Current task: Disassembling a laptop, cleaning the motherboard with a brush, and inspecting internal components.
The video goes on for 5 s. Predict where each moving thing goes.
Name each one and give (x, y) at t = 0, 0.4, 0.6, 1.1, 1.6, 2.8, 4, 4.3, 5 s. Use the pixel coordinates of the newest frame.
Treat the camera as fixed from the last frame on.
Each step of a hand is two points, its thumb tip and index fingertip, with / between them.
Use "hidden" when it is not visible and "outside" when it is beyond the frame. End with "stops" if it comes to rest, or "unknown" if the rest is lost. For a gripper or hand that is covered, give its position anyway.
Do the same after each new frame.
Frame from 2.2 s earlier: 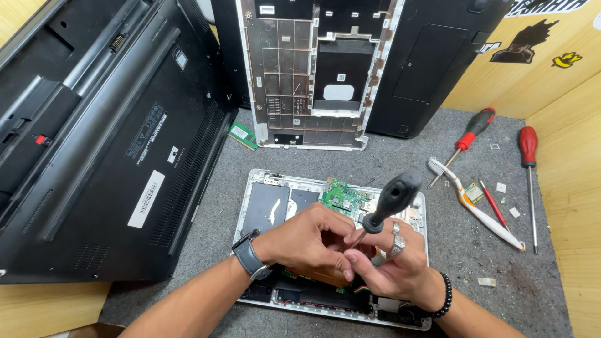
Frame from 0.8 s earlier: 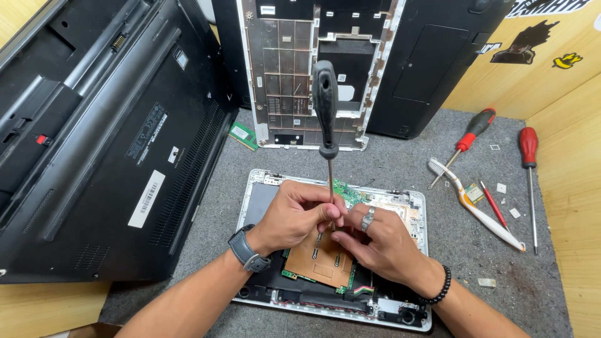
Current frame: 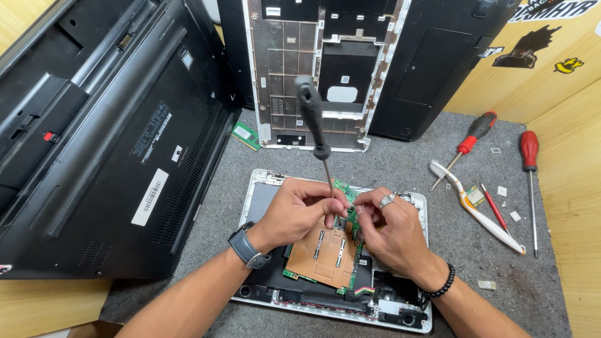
black-handled screwdriver: (322, 152) (337, 169) (328, 166) (285, 156) (349, 167) (355, 196) (360, 150) (358, 150) hidden
copper and black heatsink plate: (323, 253) (323, 253) (323, 253) (323, 253) (323, 253) (323, 253) (314, 262) (323, 233) (361, 176)
left hand: (345, 204)/(347, 209) (352, 216)/(353, 219) (349, 212)/(352, 215) (339, 194)/(343, 199) (352, 219)/(352, 226) (339, 245)/(337, 250) (328, 182)/(323, 195) (328, 180)/(323, 193) (311, 170)/(313, 166)
right hand: (358, 207)/(354, 205) (356, 209)/(350, 209) (355, 210)/(349, 209) (351, 207)/(346, 210) (399, 184)/(403, 149) (323, 251)/(338, 253) (316, 293)/(319, 227) (353, 229)/(345, 222) (379, 195)/(380, 158)

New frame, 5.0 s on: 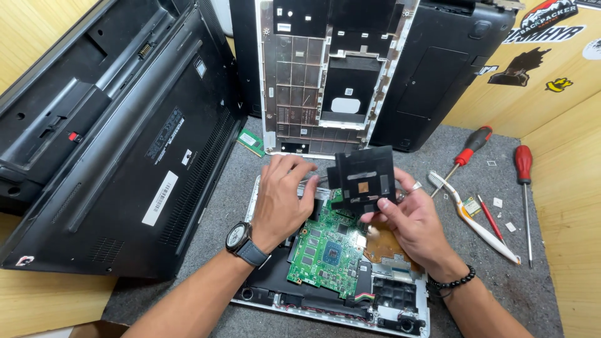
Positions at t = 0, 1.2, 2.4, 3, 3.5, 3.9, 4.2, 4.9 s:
copper and black heatsink plate: (363, 180) (327, 173) (341, 193) (345, 198) (340, 188) (343, 194) stops
white and orange toothbrush: (468, 218) (423, 198) (406, 206) (407, 210) (394, 224) (401, 221) (401, 222) (405, 218)
left hand: (314, 176)/(316, 172) (324, 177)/(337, 194) (343, 200)/(342, 231) (342, 204)/(346, 216) (338, 200)/(335, 226) (340, 206)/(336, 230) stops
right hand: (379, 202)/(380, 166) (401, 195)/(394, 187) (391, 201)/(394, 213) (389, 206)/(394, 217) (364, 222)/(375, 227) (371, 214)/(388, 225) (369, 216)/(386, 225) (375, 211)/(391, 221)

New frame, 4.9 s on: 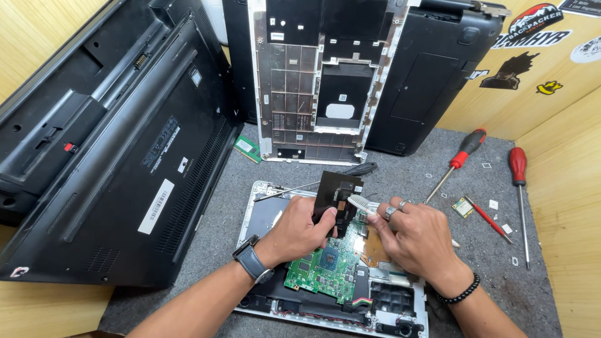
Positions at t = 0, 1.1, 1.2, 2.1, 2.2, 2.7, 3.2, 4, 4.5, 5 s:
white and orange toothbrush: (401, 222) (395, 221) (394, 222) (398, 213) (399, 213) (390, 221) (388, 223) (397, 214) (390, 221) (383, 227)
left hand: (334, 211)/(332, 237) (336, 207)/(335, 232) (336, 206)/(337, 229) (330, 193)/(337, 229) (338, 203)/(337, 226) (335, 199)/(337, 223) (334, 199)/(329, 232) (335, 203)/(312, 227) (331, 196)/(324, 234) (330, 195)/(328, 229)
right hand: (371, 216)/(388, 225) (377, 216)/(394, 231) (375, 219)/(399, 236) (382, 211)/(386, 221) (382, 211)/(388, 220) (368, 224)/(375, 229) (365, 226)/(372, 230) (376, 213)/(386, 222) (368, 223)/(376, 226) (361, 230)/(369, 233)

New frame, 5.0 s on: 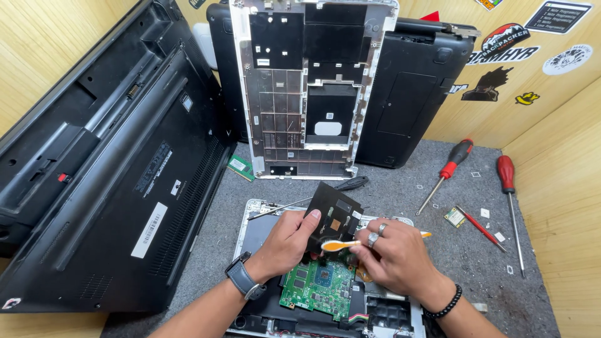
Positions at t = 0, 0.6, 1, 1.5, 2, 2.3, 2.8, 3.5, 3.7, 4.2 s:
copper and black heatsink plate: (333, 219) (337, 222) (336, 222) (337, 222) (334, 224) (331, 216) (323, 206) (337, 221) (317, 199) (332, 211)
white and orange toothbrush: (375, 240) (385, 231) (377, 238) (380, 236) (388, 228) (379, 224) (374, 233) (378, 229) stops
left hand: (321, 212)/(320, 245) (325, 217)/(317, 249) (324, 216)/(305, 243) (324, 216)/(310, 246) (322, 215)/(301, 241) (317, 208)/(310, 243) (305, 200)/(303, 236) (322, 216)/(308, 242) (298, 199)/(293, 230) (318, 211)/(321, 236)
right hand: (353, 245)/(362, 247) (360, 234)/(372, 239) (354, 242)/(365, 245) (355, 239)/(368, 241) (373, 226)/(379, 235) (372, 228)/(366, 225) (359, 237)/(365, 237) (365, 230)/(371, 236) (365, 230)/(372, 236) (366, 229)/(366, 230)

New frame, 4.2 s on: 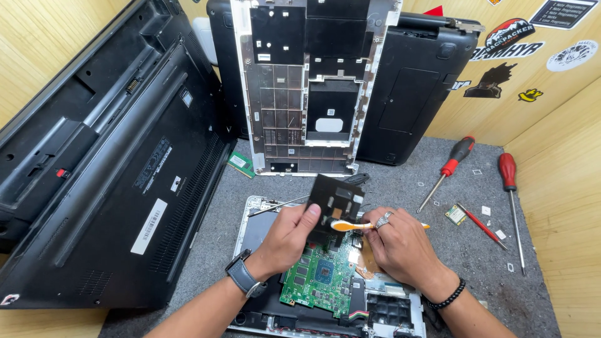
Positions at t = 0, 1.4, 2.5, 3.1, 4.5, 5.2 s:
copper and black heatsink plate: (332, 208) (315, 186) (300, 197) (299, 186) stops
white and orange toothbrush: (377, 225) (378, 227) (385, 244) (380, 254) (410, 221) (377, 210)
green motherboard: (321, 265) (321, 265) (322, 258) (322, 261) (325, 201) (325, 202)
left hand: (319, 208)/(322, 233) (305, 197)/(320, 211) (297, 196)/(287, 161) (324, 230)/(328, 211) (295, 192)/(304, 198) (293, 193)/(308, 196)
right hand: (367, 227)/(367, 228) (371, 227)/(366, 228) (348, 257)/(362, 218) (340, 270)/(357, 222) (384, 202)/(386, 211) (382, 207)/(384, 202)

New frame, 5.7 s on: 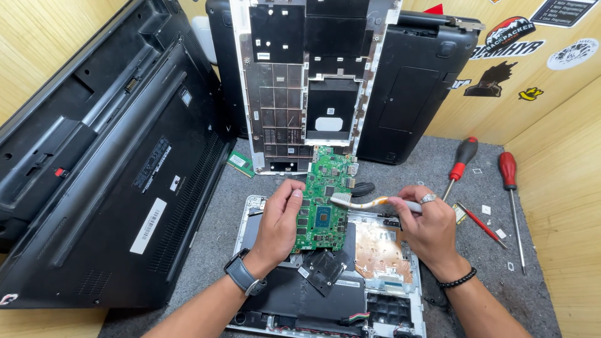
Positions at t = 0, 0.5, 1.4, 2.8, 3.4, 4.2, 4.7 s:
white and orange toothbrush: (384, 201) (383, 218) (386, 222) stops
green motherboard: (325, 203) (326, 201) (345, 212) (345, 218) stops
left hand: (296, 194)/(310, 197) (300, 194)/(310, 201) (318, 208)/(321, 214) stops
right hand: (391, 197)/(400, 200) (389, 201)/(402, 211) stops

